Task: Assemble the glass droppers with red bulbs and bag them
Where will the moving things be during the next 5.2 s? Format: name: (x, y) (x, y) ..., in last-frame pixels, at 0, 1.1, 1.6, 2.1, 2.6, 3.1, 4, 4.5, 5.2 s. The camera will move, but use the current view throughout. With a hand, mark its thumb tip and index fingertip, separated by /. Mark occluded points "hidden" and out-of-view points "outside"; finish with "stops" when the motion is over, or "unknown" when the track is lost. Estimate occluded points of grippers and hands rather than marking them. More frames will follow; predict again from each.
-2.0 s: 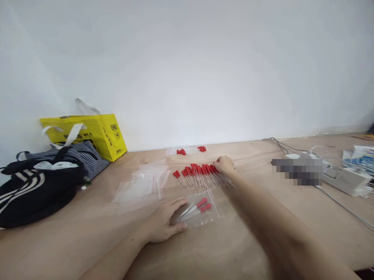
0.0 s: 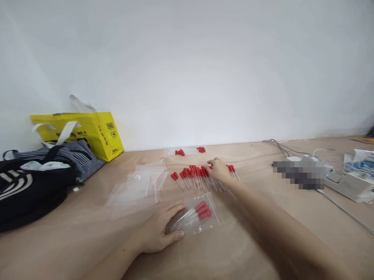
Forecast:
glass dropper with red bulb: (213, 174) (210, 210) hidden hidden hidden hidden hidden hidden hidden
glass dropper with red bulb: hidden hidden hidden (228, 174) (231, 169) (223, 198) (202, 222) hidden hidden
glass dropper with red bulb: hidden hidden hidden hidden hidden hidden hidden (231, 174) (227, 188)
right hand: (207, 167)/(207, 167) (222, 200)/(223, 203) (211, 213)/(213, 214) (223, 165)/(223, 167) (225, 157)/(225, 162) (230, 182)/(229, 189) (212, 217)/(212, 221) (223, 169)/(226, 169) (231, 172)/(229, 173)

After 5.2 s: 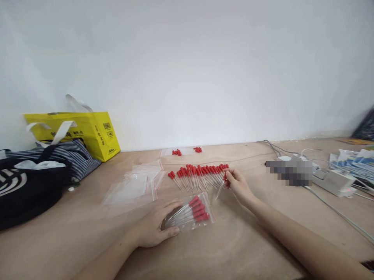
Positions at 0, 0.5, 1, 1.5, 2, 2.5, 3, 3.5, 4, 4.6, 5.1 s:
clear zip bag: (191, 213) (190, 213) (187, 216) (187, 212) (168, 203) (169, 196) (169, 197) (169, 197) (171, 193) stops
glass dropper with red bulb: (221, 186) (217, 189) (218, 186) (208, 184) stops
left hand: (177, 230)/(184, 204) (178, 231)/(184, 204) (168, 224)/(181, 208) (176, 218)/(184, 203) (164, 221)/(168, 205) (159, 211)/(162, 211) (159, 213)/(162, 212) (160, 212)/(165, 210) (172, 204)/(178, 203) (169, 206)/(173, 205) (164, 204)/(170, 203)
right hand: (226, 170)/(224, 172) (225, 175)/(224, 177) (219, 176)/(219, 175) (207, 219)/(203, 207) (181, 208)/(183, 211) (183, 203)/(181, 202) (185, 200)/(184, 202) (187, 200)/(187, 205) (184, 202)/(184, 205) (186, 197)/(185, 202) (185, 198)/(185, 203)

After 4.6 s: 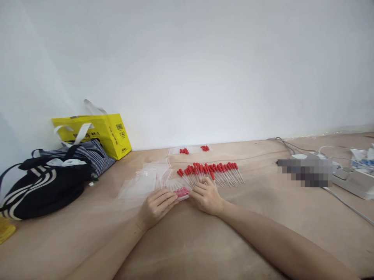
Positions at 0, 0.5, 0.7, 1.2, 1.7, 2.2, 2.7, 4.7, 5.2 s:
clear zip bag: (179, 188) (179, 187) (179, 188) (179, 188) (177, 190) (177, 195) (178, 195) (172, 173) (172, 173)
clear zip bag: hidden hidden hidden hidden hidden (134, 189) (134, 189) (138, 184) (135, 177)
left hand: (177, 201)/(180, 200) (172, 199)/(177, 198) (176, 198)/(181, 198) (177, 199)/(182, 199) (169, 200)/(169, 202) (169, 193)/(163, 195) (173, 197)/(169, 191) (151, 172)/(147, 174) (143, 166)/(138, 169)
right hand: (192, 193)/(192, 198) (192, 194)/(192, 199) (191, 193)/(190, 198) (190, 196)/(188, 199) (191, 198)/(189, 200) (194, 211)/(196, 205) (208, 208)/(209, 210) stops

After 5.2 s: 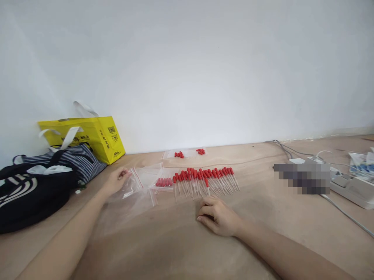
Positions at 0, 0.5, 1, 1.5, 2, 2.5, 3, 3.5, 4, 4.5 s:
clear zip bag: (126, 185) (182, 232) (181, 229) (181, 226) (185, 223) (187, 223) (187, 222) (188, 220) (191, 221) (193, 220)
glass dropper with red bulb: (208, 187) (208, 187) (208, 187) (208, 187) (208, 187) (210, 191) (209, 203) (212, 200) (188, 223) (190, 218)
left hand: (134, 173)/(129, 176) (187, 203)/(184, 210) (188, 245)/(190, 206) (188, 239)/(189, 204) (184, 246)/(188, 210) (186, 243)/(189, 210) (186, 239)/(189, 208) (185, 237)/(188, 207) (187, 234)/(189, 207) (179, 237)/(185, 214)
right hand: (199, 219)/(200, 221) (202, 217)/(201, 219) (201, 225)/(199, 225) outside/(182, 246) (201, 203)/(203, 207) (204, 179)/(206, 183) (217, 184)/(217, 187) (221, 184)/(221, 186) (197, 218)/(202, 214) (199, 173)/(199, 172)

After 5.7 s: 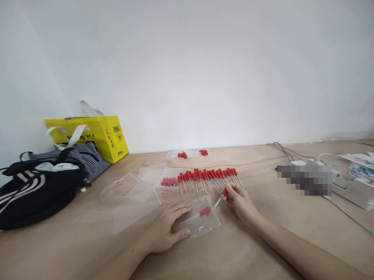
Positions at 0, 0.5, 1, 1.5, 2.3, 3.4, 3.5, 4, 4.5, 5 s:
glass dropper with red bulb: (219, 201) (204, 210) hidden hidden hidden hidden hidden hidden hidden hidden
glass dropper with red bulb: hidden hidden (215, 179) (213, 175) (208, 211) hidden hidden hidden hidden hidden
glass dropper with red bulb: hidden hidden hidden hidden hidden (209, 180) (209, 179) (228, 194) (213, 208) (201, 221)
right hand: (227, 183)/(227, 190) (208, 210)/(208, 210) (211, 175)/(210, 177) (212, 159)/(212, 164) (216, 203)/(218, 205) (204, 173)/(203, 175) (204, 172)/(204, 173) (233, 178)/(234, 178) (222, 195)/(224, 196) (212, 225)/(213, 224)

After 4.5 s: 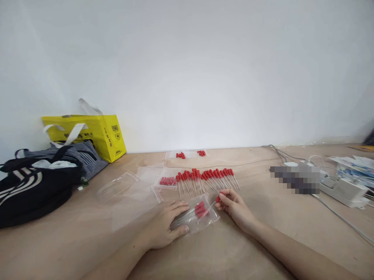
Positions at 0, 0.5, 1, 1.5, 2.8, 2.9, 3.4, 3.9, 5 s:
glass dropper with red bulb: (211, 206) (199, 218) hidden hidden hidden hidden hidden hidden hidden
glass dropper with red bulb: hidden hidden hidden (202, 178) (220, 199) (220, 200) (216, 204) (201, 215) hidden
right hand: (220, 193)/(221, 195) (210, 222)/(211, 221) (210, 213)/(214, 220) (198, 172)/(196, 175) (227, 187)/(227, 189) (228, 187)/(228, 189) (225, 191)/(225, 193) (211, 216)/(208, 217) (214, 204)/(205, 204)

